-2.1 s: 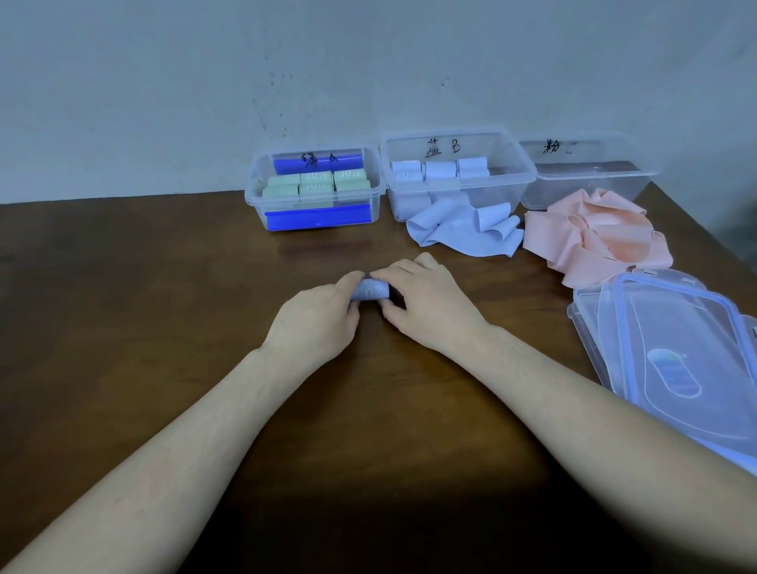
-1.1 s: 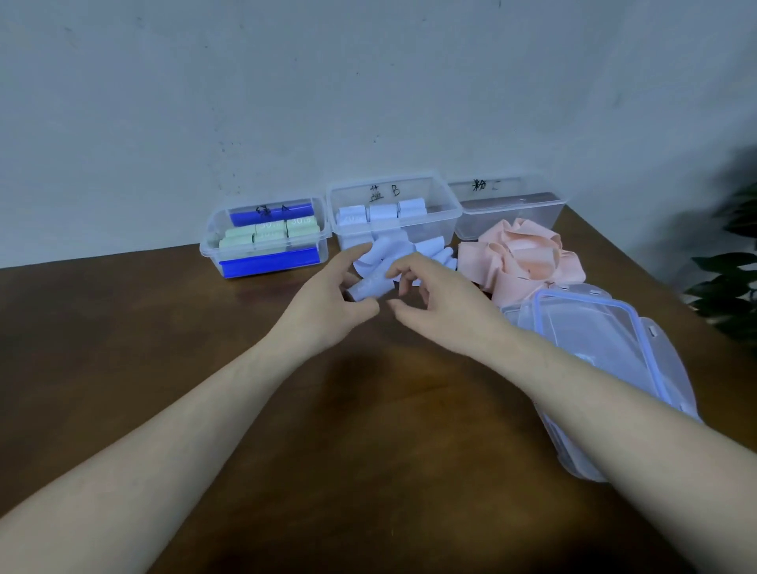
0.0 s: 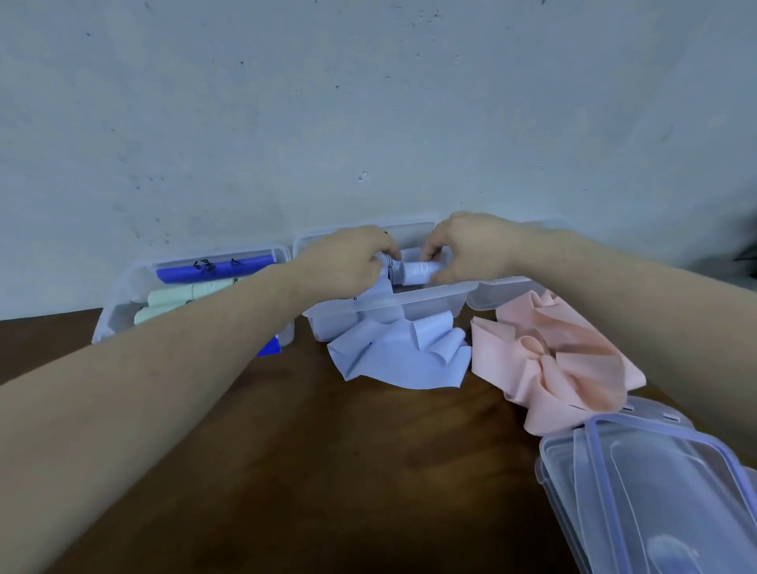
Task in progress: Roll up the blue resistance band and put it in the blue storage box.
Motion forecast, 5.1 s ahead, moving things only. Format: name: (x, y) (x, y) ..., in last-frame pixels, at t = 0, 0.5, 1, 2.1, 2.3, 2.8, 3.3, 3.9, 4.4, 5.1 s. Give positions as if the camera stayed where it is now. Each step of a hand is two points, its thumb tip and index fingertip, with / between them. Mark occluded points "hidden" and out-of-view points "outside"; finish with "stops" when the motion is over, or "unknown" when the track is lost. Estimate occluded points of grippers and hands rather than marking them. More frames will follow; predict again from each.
rolled light blue resistance band: (415, 273) (407, 285) (404, 284) (384, 317) stops
light blue resistance band: (402, 352) (402, 352) (402, 352) (424, 360) (427, 357) (389, 410) (322, 528) outside (316, 555) (261, 573)
left hand: (368, 252)/(399, 251) (368, 266)/(398, 268) (368, 268)/(403, 271) (402, 378)/(409, 340) (397, 370)/(401, 350) (345, 412)/(359, 407) (315, 543)/(303, 469) (315, 518)/(292, 510) (254, 505)/(293, 477) (205, 555)/(263, 495)
right hand: (433, 276)/(424, 263) (417, 282)/(408, 274) (414, 281)/(410, 271) (454, 339)/(438, 331) (461, 357)/(433, 336) (428, 382)/(429, 377) (370, 443)/(369, 443) (364, 456)/(342, 463) (345, 506)/(310, 504) (265, 500)/(226, 488)

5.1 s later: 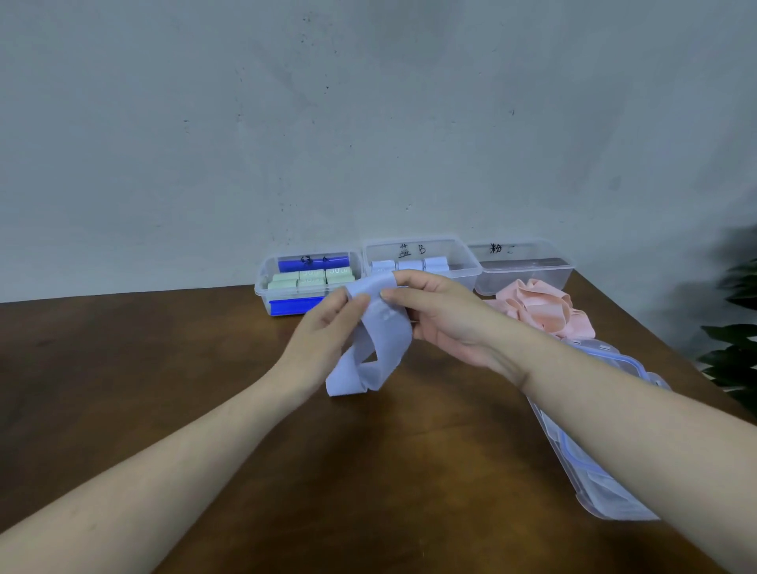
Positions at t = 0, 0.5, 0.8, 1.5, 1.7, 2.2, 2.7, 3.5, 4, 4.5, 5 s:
light blue resistance band: (376, 331) (370, 334) (365, 343) (353, 388) (353, 393) (343, 412) (342, 392) (335, 390) (352, 409) (361, 415) (373, 413)
left hand: (371, 291)/(379, 299) (351, 281)/(371, 283) (321, 289)/(337, 285) (330, 344)/(321, 342) (328, 344)/(325, 339) (340, 422)/(332, 426) (325, 389)/(319, 398) (328, 405)/(327, 392) (310, 387)/(327, 401) (343, 373)/(340, 365) (359, 344)/(348, 325)
right hand: (382, 294)/(369, 289) (369, 306)/(374, 292) (363, 343)/(363, 339) (359, 389)/(360, 372) (369, 373)/(375, 357) (370, 446)/(372, 439) (374, 420)/(379, 424) (334, 436)/(362, 409) (347, 450)/(360, 468) (393, 491)/(403, 478) (406, 497)/(402, 480)

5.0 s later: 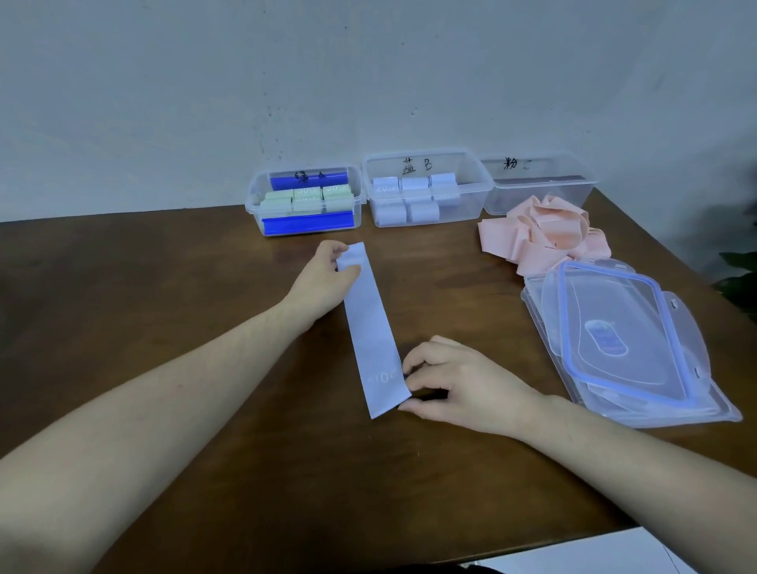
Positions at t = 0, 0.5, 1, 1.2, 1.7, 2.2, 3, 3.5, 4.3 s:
light blue resistance band: (371, 330) (381, 328) (382, 329) (379, 330) (380, 329) (379, 327) (377, 320) (376, 314) (375, 304)
left hand: (357, 263)/(345, 244) (368, 277)/(372, 258) (393, 422)/(393, 399) (386, 410)/(388, 407) (388, 411)/(394, 400) (390, 408)/(391, 406) (380, 379)/(382, 387) (381, 382)/(383, 376) (378, 367)/(382, 357)
right hand: (403, 406)/(399, 391) (403, 408)/(393, 374) (410, 405)/(406, 396) (407, 412)/(401, 403) (413, 407)/(400, 394) (414, 408)/(401, 394) (407, 396)/(400, 384) (407, 380)/(397, 367) (406, 360)/(394, 353)

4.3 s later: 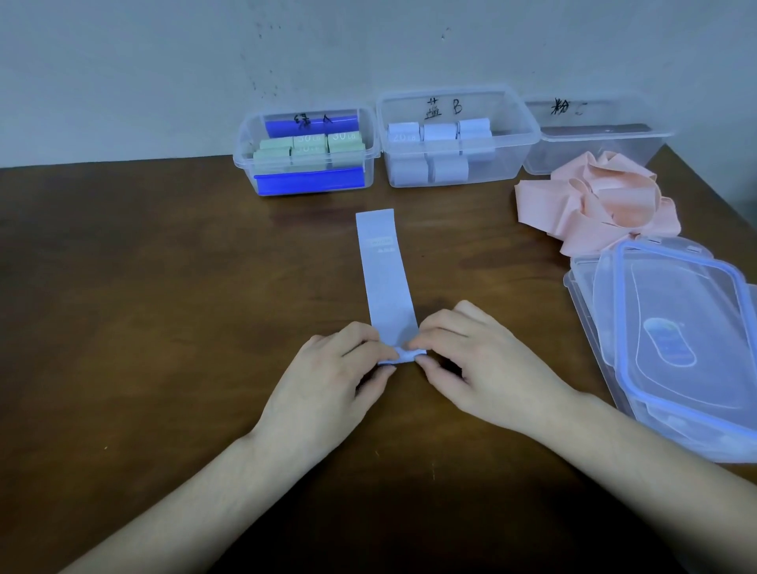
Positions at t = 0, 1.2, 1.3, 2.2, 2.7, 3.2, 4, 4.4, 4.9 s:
light blue resistance band: (388, 291) (384, 276) (387, 284) (390, 306) (389, 298) (390, 291) (390, 277) (391, 306) (391, 320)
left hand: (389, 368)/(394, 356) (376, 338)/(381, 321) (379, 346)/(383, 329) (374, 367)/(383, 350) (372, 343)/(383, 330) (368, 331)/(378, 316) (375, 315)/(381, 286) (375, 339)/(383, 319) (382, 342)/(388, 318)
right hand: (422, 359)/(408, 349) (408, 327)/(396, 315) (408, 337)/(397, 323) (411, 365)/(396, 340) (407, 349)/(393, 323) (407, 331)/(395, 306) (406, 314)/(397, 287) (409, 332)/(394, 313) (411, 346)/(398, 327)

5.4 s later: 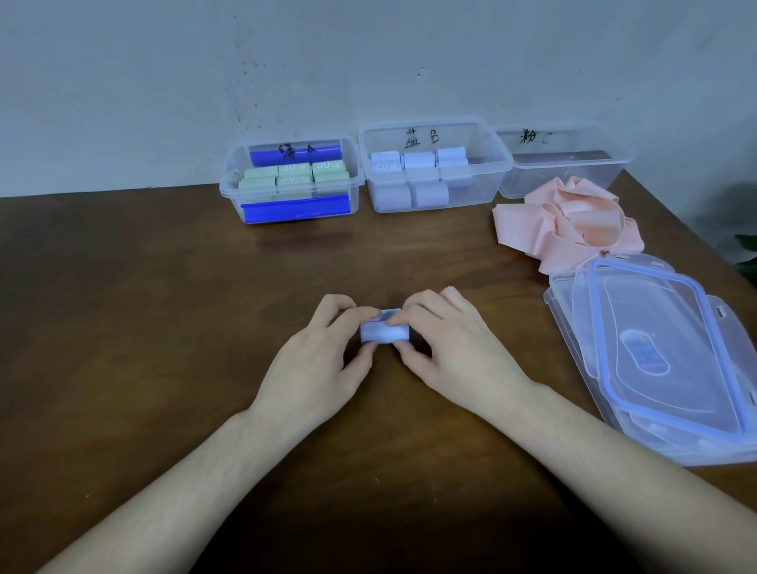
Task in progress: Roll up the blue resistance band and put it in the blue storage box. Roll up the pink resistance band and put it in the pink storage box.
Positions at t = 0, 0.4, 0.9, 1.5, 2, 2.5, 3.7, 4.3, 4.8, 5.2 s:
light blue resistance band: (384, 330) (383, 318) (396, 285) (445, 226) (468, 131) (461, 163) (463, 175) (465, 183) (467, 190) (467, 190)
pink resistance band: (520, 226) (520, 226) (520, 226) (520, 226) (520, 226) (520, 226) (520, 226) (520, 226) (540, 235) (497, 237)
left hand: (373, 346)/(377, 313) (365, 329)/(377, 298) (397, 283)/(409, 254) (437, 239)/(442, 171) (461, 145)/(466, 89) (436, 155)/(449, 162) (440, 156)/(453, 168) (491, 195)/(504, 197) (538, 247)/(534, 225) (480, 230)/(471, 232)
right hand: (401, 342)/(393, 323) (398, 333)/(385, 301) (390, 311)/(407, 289) (460, 235)/(452, 197) (473, 150)/(465, 140) (474, 168)/(468, 164) (467, 164)/(472, 169) (540, 188)/(549, 191) (543, 219)/(539, 226) (507, 202)/(510, 208)

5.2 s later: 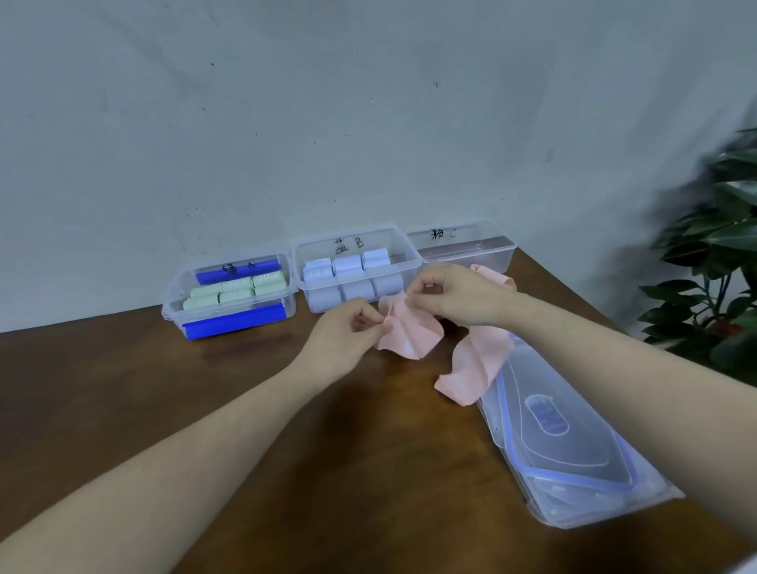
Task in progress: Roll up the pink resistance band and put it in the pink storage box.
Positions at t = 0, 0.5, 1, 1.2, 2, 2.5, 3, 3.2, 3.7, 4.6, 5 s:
pink resistance band: (409, 327) (315, 363) (296, 376) (277, 375) (270, 355) (281, 387) (292, 410) (308, 399) (281, 374) (263, 384) (250, 392)
left hand: (389, 324)/(382, 327) (290, 363)/(301, 363) (287, 340)/(294, 320) (261, 322)/(275, 315) (214, 326)/(230, 328) (274, 380)/(295, 358) (270, 401)/(261, 391) (258, 335)/(249, 339) (248, 306)/(240, 305) (223, 325)/(224, 318) (202, 338)/(197, 334)
right hand: (407, 299)/(409, 304) (343, 300)/(342, 311) (301, 289)/(297, 298) (282, 299)/(293, 310) (287, 326)/(279, 330) (277, 326)/(276, 330) (302, 356)/(313, 359) (294, 335)/(308, 332) (250, 360)/(256, 338) (352, 390)/(300, 406) (312, 416)/(324, 404)

